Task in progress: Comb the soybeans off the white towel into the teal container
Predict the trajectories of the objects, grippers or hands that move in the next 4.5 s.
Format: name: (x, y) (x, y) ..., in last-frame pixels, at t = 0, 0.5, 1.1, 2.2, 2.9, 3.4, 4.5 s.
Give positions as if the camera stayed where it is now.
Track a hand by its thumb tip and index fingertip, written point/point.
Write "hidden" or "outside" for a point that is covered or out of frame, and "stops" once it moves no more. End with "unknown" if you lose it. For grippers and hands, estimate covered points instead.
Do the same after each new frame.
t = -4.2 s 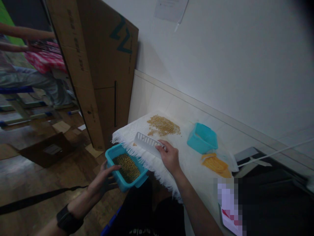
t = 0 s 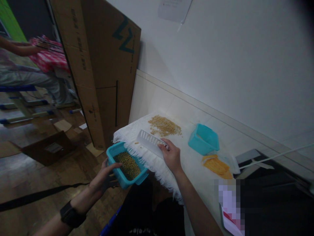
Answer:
white wide-tooth comb: (152, 142) (149, 143) (150, 144) (161, 135) (155, 135) (152, 137) (159, 143)
right hand: (159, 144)/(158, 141) (158, 145)/(156, 142) (159, 149)/(157, 145) (166, 135)/(167, 133) (161, 136)/(162, 132) (159, 139)/(158, 137) (167, 146)/(167, 144)

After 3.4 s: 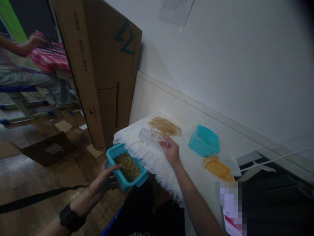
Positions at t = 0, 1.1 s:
white wide-tooth comb: (153, 139) (160, 145)
right hand: (160, 140)/(159, 138) (168, 148)/(168, 145)

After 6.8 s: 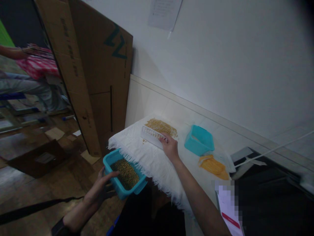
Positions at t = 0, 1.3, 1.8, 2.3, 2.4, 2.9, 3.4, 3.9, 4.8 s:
white wide-tooth comb: (153, 136) (150, 138) (150, 137) (148, 139) (148, 139) (142, 154) (156, 133) (153, 135) (152, 136)
right hand: (159, 138)/(158, 134) (156, 138)/(155, 135) (156, 139)/(155, 136) (155, 139)/(154, 137) (154, 140)/(153, 137) (151, 155)/(147, 154) (162, 134)/(161, 133) (158, 136)/(157, 133) (157, 136)/(157, 133)

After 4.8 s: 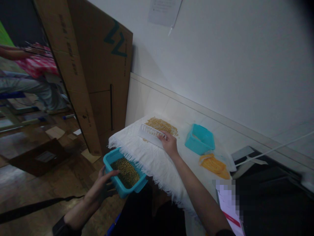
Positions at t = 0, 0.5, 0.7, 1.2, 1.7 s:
white wide-tooth comb: (153, 135) (152, 135) (149, 136) (148, 137) (146, 138)

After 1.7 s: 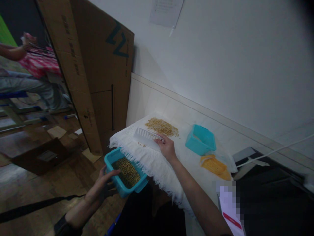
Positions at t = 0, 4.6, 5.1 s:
white wide-tooth comb: (147, 138) (146, 124) (145, 127)
right hand: (154, 139)/(154, 136) (152, 124)/(151, 123) (151, 128)/(150, 126)

